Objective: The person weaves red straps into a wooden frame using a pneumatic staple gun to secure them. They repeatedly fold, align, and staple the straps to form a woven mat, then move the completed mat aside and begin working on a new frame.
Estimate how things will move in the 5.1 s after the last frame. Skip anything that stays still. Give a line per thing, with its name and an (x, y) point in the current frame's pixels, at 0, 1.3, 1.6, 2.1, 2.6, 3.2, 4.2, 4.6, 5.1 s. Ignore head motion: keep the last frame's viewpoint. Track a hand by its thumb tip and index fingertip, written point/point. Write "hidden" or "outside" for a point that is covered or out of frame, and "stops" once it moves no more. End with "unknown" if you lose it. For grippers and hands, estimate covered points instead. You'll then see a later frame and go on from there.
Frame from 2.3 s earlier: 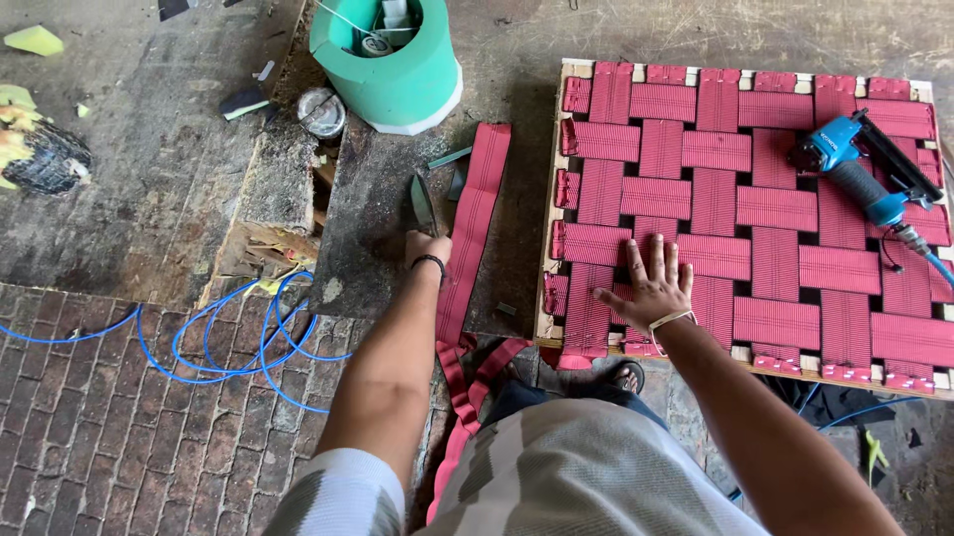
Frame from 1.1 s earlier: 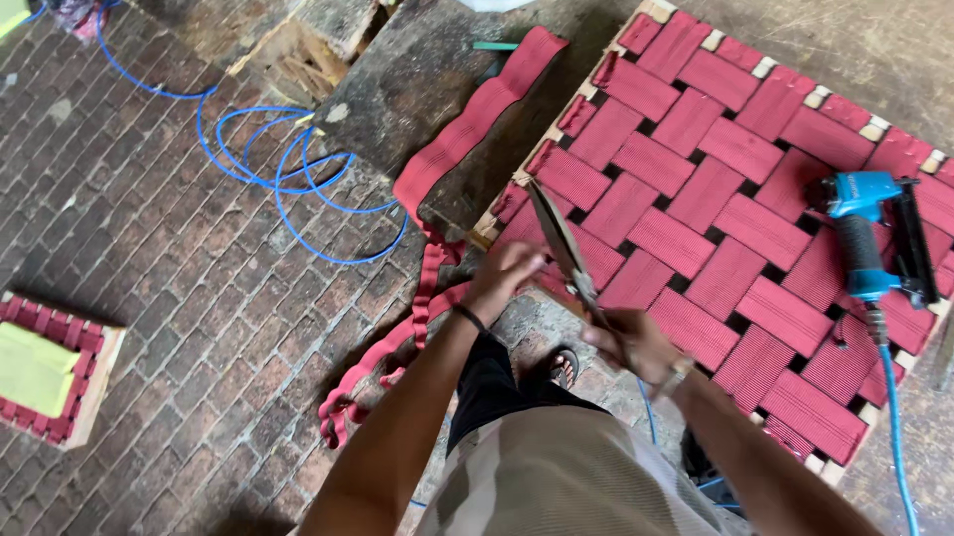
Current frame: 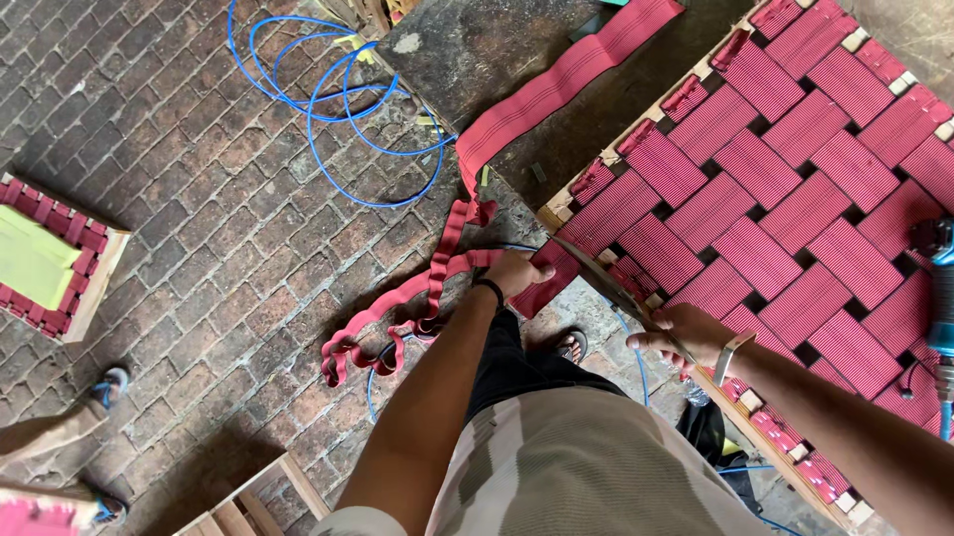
metal scissors with brass handles: (619, 295) (505, 149) (503, 35) (551, 76) stops
blue pneumatic staple gun: (939, 290) (939, 290) (939, 290) (939, 290) (939, 290) (844, 320) (568, 283) (568, 272) (577, 283)
long red webbing strap: (484, 261) (464, 63) outside (503, 48) (519, 98) stops
left hand: (555, 273)/(545, 269) outside outside outside (587, 206)/(626, 169) (555, 240)/(558, 229) (567, 209)/(592, 226) (568, 204)/(607, 221) (568, 207)/(607, 222)
right hand: (632, 342)/(647, 352) (537, 200)/(553, 206) (503, 85)/(535, 91) (584, 116)/(596, 95) (854, 318)/outside (791, 337)/(853, 352) (544, 292)/(545, 307) (541, 283)/(542, 303) (553, 296)/(548, 321)

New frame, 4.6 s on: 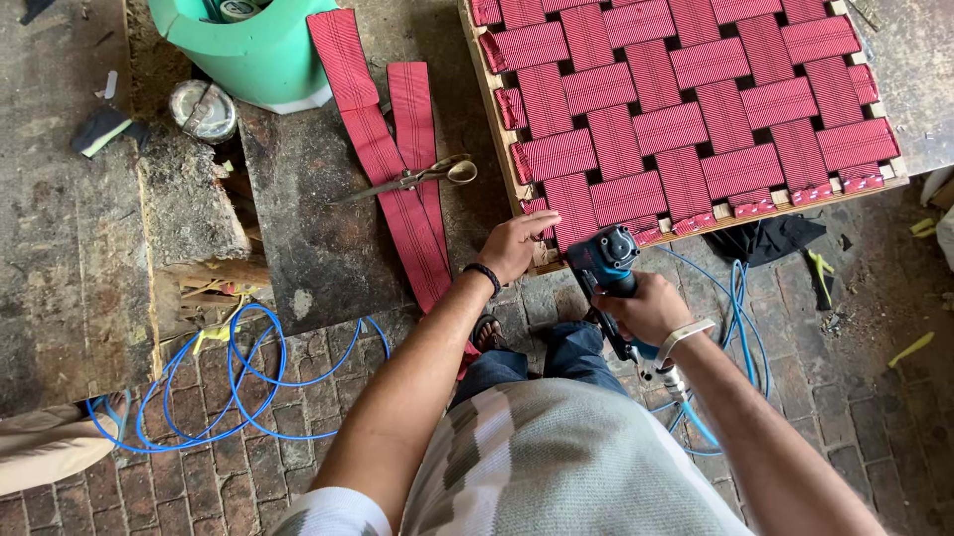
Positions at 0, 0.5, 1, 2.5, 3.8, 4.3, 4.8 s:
blue pneumatic staple gun: (613, 278) (631, 277) (648, 280) (845, 305) (948, 97) (914, 79) (914, 79)
wooden frame with woven red straps: (678, 104) (678, 104) (678, 104) (715, 109) (706, 119) (674, 145) (639, 116)
left hand: (523, 241)/(559, 218) (525, 242)/(560, 219) (524, 237)/(560, 218) (651, 222)/(656, 188) (766, 98)/(733, 60) (740, 207)/(701, 183) (606, 309)/(564, 325)
right hand: (597, 303)/(611, 310) (616, 299)/(634, 314) (626, 302)/(645, 316) (773, 317)/(782, 329) (905, 140)/(917, 106) (789, 136)/(780, 116) (613, 162)/(590, 99)

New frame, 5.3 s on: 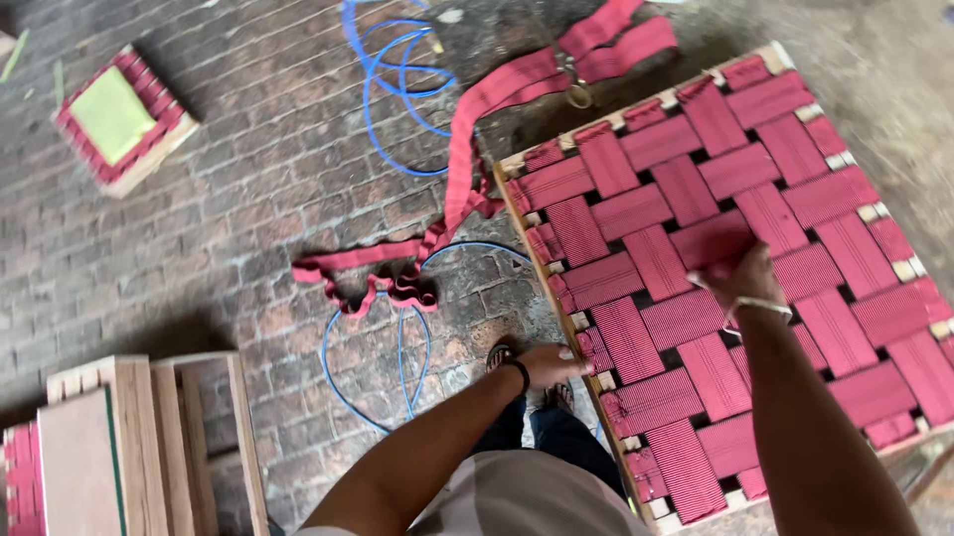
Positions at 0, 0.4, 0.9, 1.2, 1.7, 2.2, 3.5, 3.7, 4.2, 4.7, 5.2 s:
wooden frame with woven red straps: (730, 283) (713, 238) (481, 79) (311, 78) (122, 167) (20, 239) outside outside outside stops
left hand: (593, 365)/(572, 355) (607, 340)/(573, 333) (469, 237)/(459, 235) (370, 205)/(361, 201) (252, 260)/(241, 260) (175, 281)/(163, 287) (6, 467)/(17, 471) outside/(13, 506) (86, 459)/(95, 462) (77, 436)/(81, 441) (113, 377)/(119, 378)
right hand: (687, 277)/(759, 249) (691, 245)/(743, 213) (465, 104)/(474, 67) (318, 85)/(308, 53) (155, 175)/(127, 150) (30, 247)/outside outside outside outside (79, 317)/(75, 321) (173, 287)/(176, 285)

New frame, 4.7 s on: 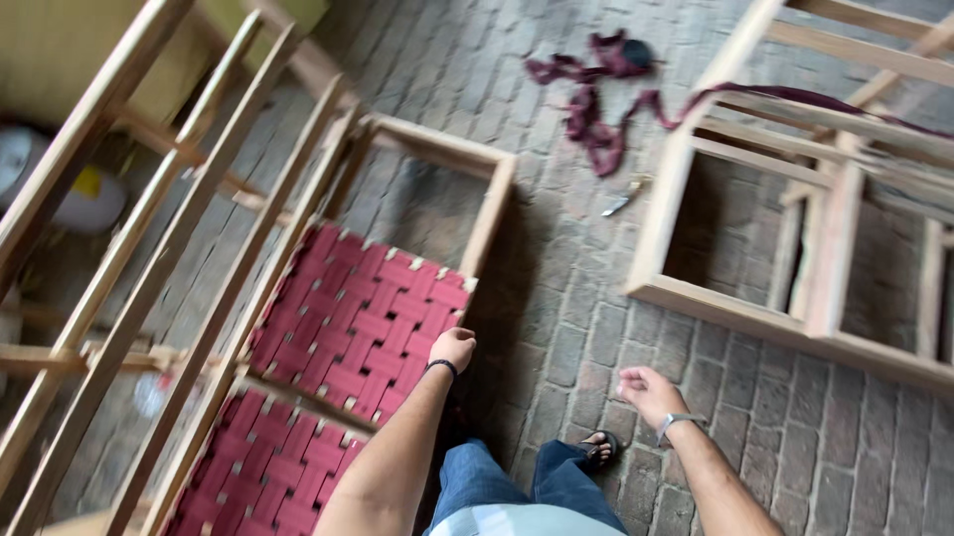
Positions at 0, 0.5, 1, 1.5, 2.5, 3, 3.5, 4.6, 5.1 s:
bare wooden frame: (902, 261) (902, 261) (902, 261) (902, 261) (775, 262) (757, 276) (748, 301) (686, 293) (701, 383)
left hand: (473, 338)/(473, 333) (529, 380)/(532, 376) (502, 384)/(504, 386) (553, 389)/(553, 388) (582, 350)/(578, 356) (581, 361)/(579, 368) (596, 337)/(595, 352) (575, 393)/(568, 402) (605, 475)/(594, 502)
right hand: (617, 388)/(618, 375) (612, 506)/(619, 500) (602, 487)/(611, 485) (670, 495)/(675, 496) (694, 389)/(684, 400) (659, 395)/(656, 384) (650, 391)/(656, 380) (637, 335)/(613, 327) (628, 393)/(609, 400)

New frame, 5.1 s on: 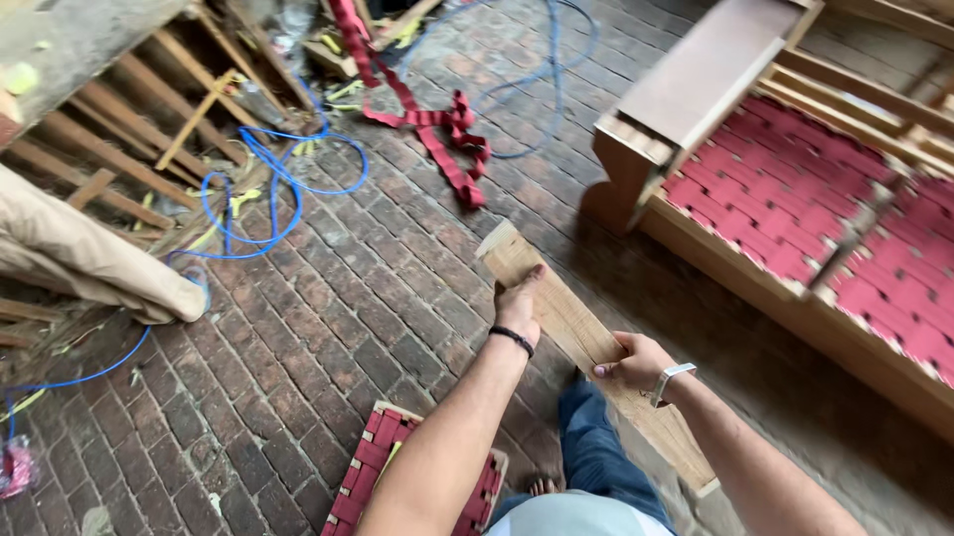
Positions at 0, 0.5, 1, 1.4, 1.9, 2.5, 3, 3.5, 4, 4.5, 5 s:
bare wooden frame: (593, 354) (552, 198) outside outside outside outside outside stops
long red webbing strap: (417, 116) (417, 116) (417, 116) (417, 116) (417, 116) (417, 116) (417, 116) (417, 116) (417, 116) (417, 116) outside
left hand: (541, 269)/(522, 260) (578, 154)/(559, 134) outside outside outside outside/(397, 8) outside/(399, 3) outside outside outside outside
right hand: (596, 373)/(597, 354) (571, 264)/(577, 241) (597, 86)/(607, 56) outside outside outside outside outside outside outside outside

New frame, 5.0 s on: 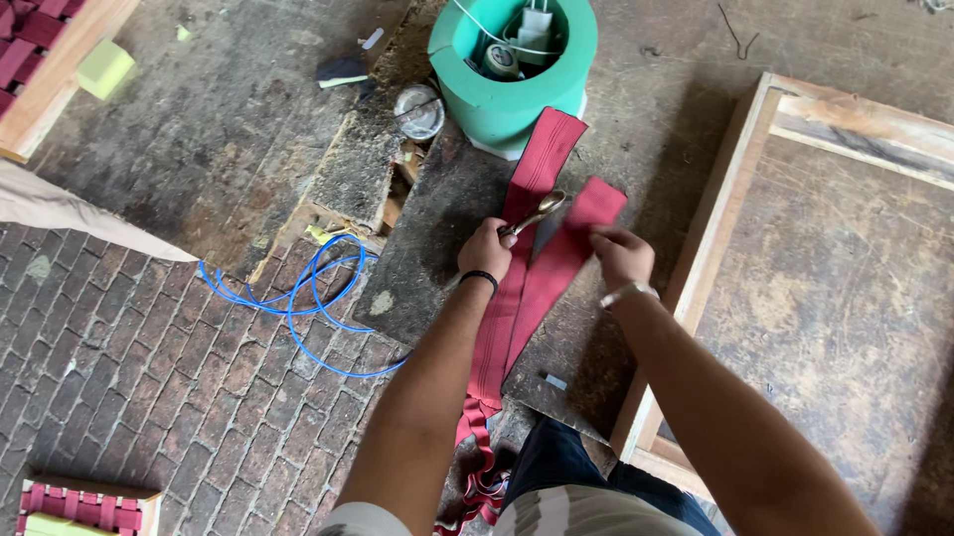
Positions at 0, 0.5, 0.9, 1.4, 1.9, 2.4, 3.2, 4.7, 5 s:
metal scissors with brass handles: (510, 232) (530, 247) stops
long red webbing strap: (529, 305) (593, 363) (641, 374) (805, 476) outside outside outside (922, 353) (936, 347)
left hand: (510, 236)/(501, 225) (526, 263)/(516, 238) (605, 393)/(596, 381) outside/(746, 531) outside/(952, 516) outside outside outside outside
right hand: (592, 236)/(594, 226) (715, 347)/(730, 324) (735, 387)/(750, 363) (936, 501)/outside outside outside outside outside outside

